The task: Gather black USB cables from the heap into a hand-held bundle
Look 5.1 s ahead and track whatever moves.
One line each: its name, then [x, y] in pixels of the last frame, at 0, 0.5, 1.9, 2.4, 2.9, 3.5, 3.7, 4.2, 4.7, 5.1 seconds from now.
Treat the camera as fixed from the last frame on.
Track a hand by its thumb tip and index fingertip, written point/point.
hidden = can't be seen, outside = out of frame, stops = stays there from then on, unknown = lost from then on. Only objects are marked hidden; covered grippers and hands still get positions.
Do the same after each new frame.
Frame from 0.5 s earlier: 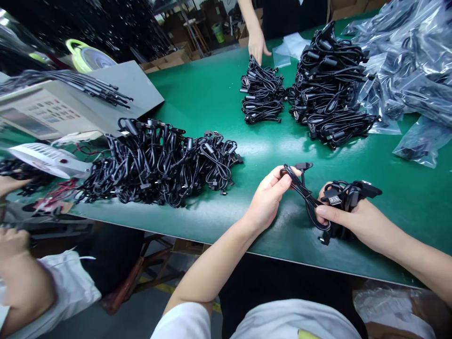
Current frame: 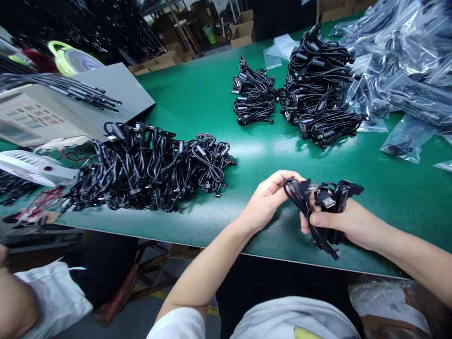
bundle of black USB cables: [335, 207] [334, 205] hidden hidden [341, 186] [350, 183] [340, 190] [334, 196] [339, 194] [338, 192]
coiled black USB cable: hidden hidden hidden [201, 154] [294, 179] [301, 186] [300, 191] [304, 192] [307, 190] [306, 189]
left hand: [296, 185]/[298, 177] [295, 187]/[302, 178] [323, 214]/[322, 208] [218, 162]/[204, 147] [293, 183]/[284, 161] [304, 180]/[293, 172] [301, 179]/[300, 176] [304, 184]/[299, 177] [300, 180]/[299, 175] [300, 179]/[289, 171]

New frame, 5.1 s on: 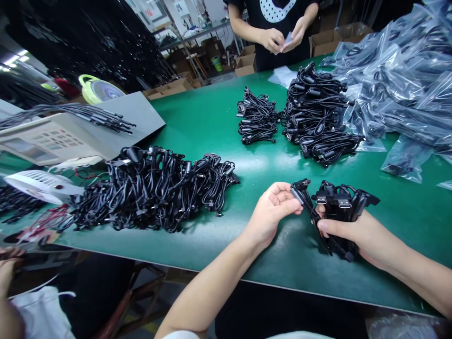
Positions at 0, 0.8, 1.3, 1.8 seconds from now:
bundle of black USB cables: [343, 215] [338, 220] [369, 192] [382, 188]
coiled black USB cable: [311, 211] [312, 230] [339, 199] [349, 191]
left hand: [304, 201]/[292, 192] [306, 204]/[308, 190] [348, 248]/[330, 237] [324, 217]/[316, 216]
right hand: [314, 220]/[318, 217] [311, 227]/[315, 224] [336, 192]/[346, 181] [346, 190]/[355, 180]

